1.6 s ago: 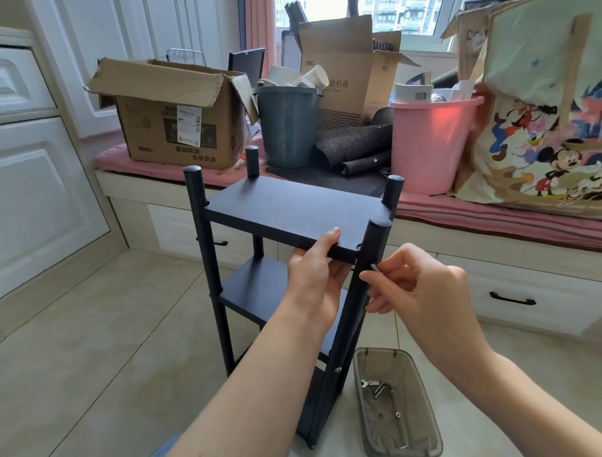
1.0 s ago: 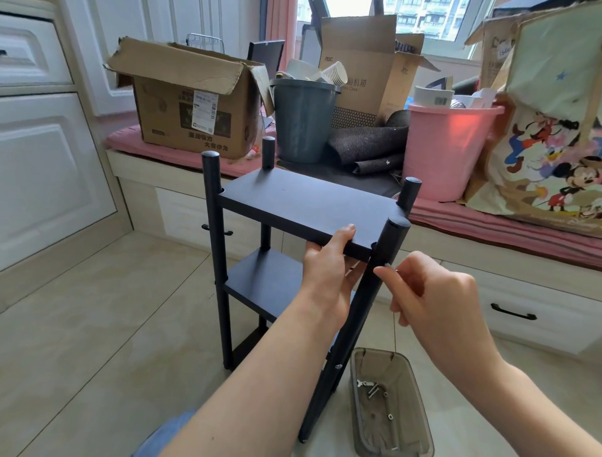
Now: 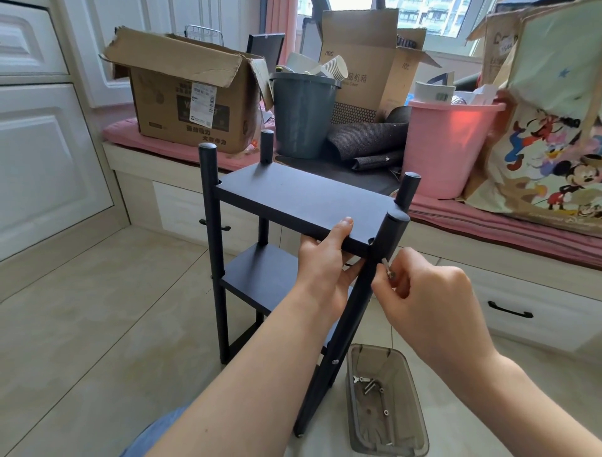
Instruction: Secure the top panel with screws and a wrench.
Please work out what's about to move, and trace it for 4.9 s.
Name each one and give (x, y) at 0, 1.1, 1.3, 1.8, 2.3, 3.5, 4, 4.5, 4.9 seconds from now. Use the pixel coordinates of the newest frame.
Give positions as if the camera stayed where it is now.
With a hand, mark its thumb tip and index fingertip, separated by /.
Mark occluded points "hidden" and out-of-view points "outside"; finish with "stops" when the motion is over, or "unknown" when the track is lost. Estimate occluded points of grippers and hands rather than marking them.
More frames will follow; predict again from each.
black three-tier shelf rack: (275, 279) (277, 282) (278, 291) (276, 299) (276, 301) (279, 300) (278, 299) (284, 295) (283, 296)
silver screw: (388, 269) (396, 262) (404, 262) (408, 267) (407, 266) hidden hidden hidden hidden
left hand: (352, 222)/(346, 220) (356, 227)/(347, 222) (359, 229)/(345, 222) (356, 228)/(341, 225) (359, 229)/(344, 227) (358, 229)/(343, 223) (359, 235)/(342, 224) (359, 232)/(346, 219) (361, 230)/(348, 220)
right hand: (380, 270)/(402, 291) (389, 266)/(394, 280) (397, 270)/(408, 289) (412, 264)/(424, 297) (406, 273)/(427, 301) (399, 264)/(405, 282) (399, 267)/(414, 266) (398, 268)/(412, 271) (399, 262)/(415, 272)

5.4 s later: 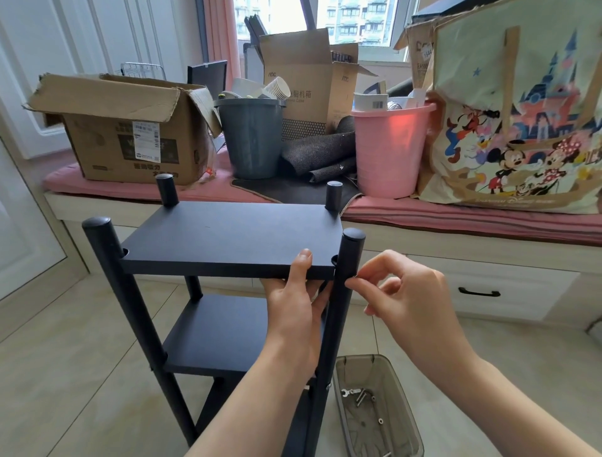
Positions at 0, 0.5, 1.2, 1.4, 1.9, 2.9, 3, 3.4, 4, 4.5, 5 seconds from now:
black three-tier shelf rack: (237, 332) (237, 332) (237, 333) (232, 331) (265, 349) (203, 357) (203, 358) (215, 349) (215, 343) (215, 344) (225, 343)
silver screw: hidden hidden (347, 281) (340, 282) (288, 301) hidden hidden hidden hidden hidden hidden
left hand: (305, 249)/(294, 241) (305, 250)/(293, 241) (304, 251)/(297, 244) (298, 252)/(296, 250) (258, 262)/(263, 263) (245, 312)/(232, 256) (238, 308)/(228, 258) (235, 305)/(227, 256) (232, 305)/(223, 258) (215, 310)/(208, 263) (221, 310)/(210, 264)
right hand: (345, 281)/(359, 282) (355, 276)/(357, 282) (347, 279)/(348, 257) (340, 280)/(343, 251) (285, 306)/(329, 215) (234, 302)/(247, 246) (236, 295)/(246, 247) (278, 247)/(266, 262) (242, 248)/(241, 242) (234, 251)/(229, 250) (233, 251)/(228, 253)

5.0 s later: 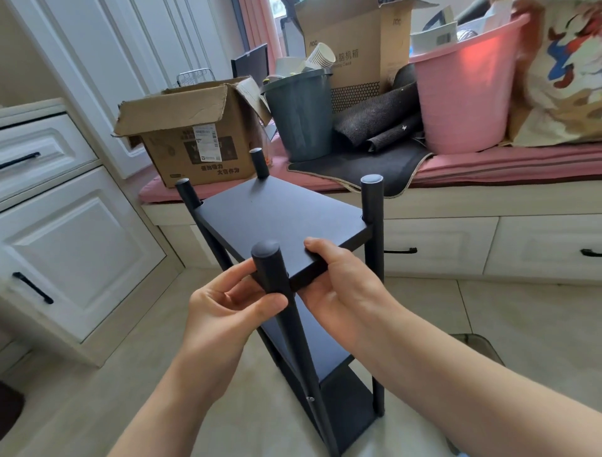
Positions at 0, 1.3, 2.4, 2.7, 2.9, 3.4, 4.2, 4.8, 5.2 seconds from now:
black three-tier shelf rack: (301, 334) (341, 303) (350, 290) (347, 294) (344, 295) (321, 316) (271, 345) (269, 351) (241, 352)
small silver nut: (484, 408) (484, 408) hidden hidden hidden (406, 322) hidden hidden hidden
left hand: (291, 302)/(276, 254) (297, 267)/(280, 241) (308, 265)/(289, 242) (308, 263)/(286, 242) (307, 262)/(289, 239) (292, 279)/(280, 251) (252, 307)/(246, 266) (239, 312)/(231, 272) (148, 315)/(151, 283)
right hand: (296, 239)/(292, 240) (456, 364)/(453, 364) (465, 387)/(453, 383) (468, 385)/(454, 377) (456, 387)/(451, 382) (411, 323)/(405, 331) (277, 254)/(292, 258) (261, 253)/(274, 262) (176, 240)/(203, 241)

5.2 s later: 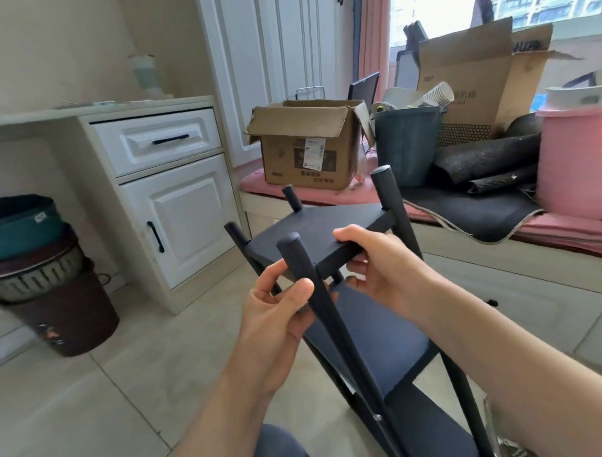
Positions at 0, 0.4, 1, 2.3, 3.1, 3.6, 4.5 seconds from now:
black three-tier shelf rack: (369, 335) (298, 335) (280, 357) (282, 362) (276, 357) stops
left hand: (319, 285)/(305, 263) (213, 296)/(214, 280) (177, 352)/(195, 340) (210, 369)/(222, 374) (213, 366)/(218, 371) (211, 367)/(214, 372) (214, 373)/(210, 371)
right hand: (328, 235)/(347, 241) (236, 243)/(248, 246) (191, 304)/(201, 305) (236, 352)/(227, 375) (220, 363)/(222, 370) (214, 372)/(218, 373) (217, 372)/(216, 373)

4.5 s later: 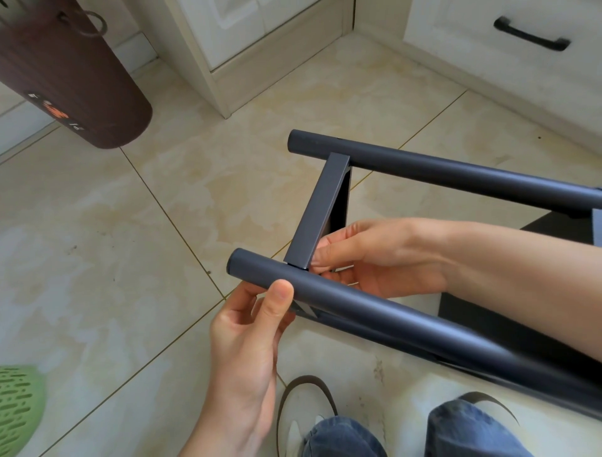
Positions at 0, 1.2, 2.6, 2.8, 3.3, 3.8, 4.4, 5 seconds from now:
black three-tier shelf rack: (517, 332) (514, 333) (523, 333) (523, 333) (523, 335) (524, 341) stops
left hand: (303, 289)/(291, 268) (286, 282)/(295, 265) (301, 289)/(324, 261) (305, 290)/(324, 267) (305, 285)/(325, 262) (304, 286)/(319, 263) (306, 289)/(318, 263) (302, 287)/(317, 261)
right hand: (303, 262)/(303, 270) (308, 263)/(299, 278) (304, 263)/(304, 277) (305, 261)/(294, 282) (305, 261)/(311, 279) (302, 260)/(311, 278) (301, 258)/(304, 276) (302, 262)/(315, 281)

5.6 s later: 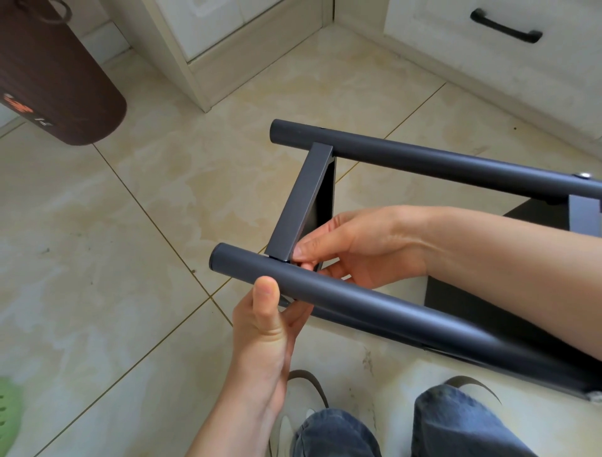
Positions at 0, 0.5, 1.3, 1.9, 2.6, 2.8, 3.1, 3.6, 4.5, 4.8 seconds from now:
black three-tier shelf rack: (500, 318) (499, 306) (500, 321) (488, 324) (486, 318) (483, 317) (488, 319) (492, 320) (530, 286) (527, 292)
left hand: (286, 285)/(305, 261) (281, 293)/(306, 257) (287, 275)/(307, 258) (290, 270)/(318, 254) (291, 267)/(318, 251) (293, 270)/(318, 254) (292, 267)/(319, 251) (287, 266)/(308, 250) (289, 248)/(288, 231) (287, 244)/(284, 223)
right hand: (286, 262)/(297, 272) (288, 244)/(303, 269) (286, 252)/(298, 271) (295, 240)/(312, 261) (298, 240)/(305, 261) (296, 244)/(299, 266) (299, 240)/(303, 259) (293, 245)/(312, 264) (445, 114)/(439, 121) (424, 152)/(426, 150)

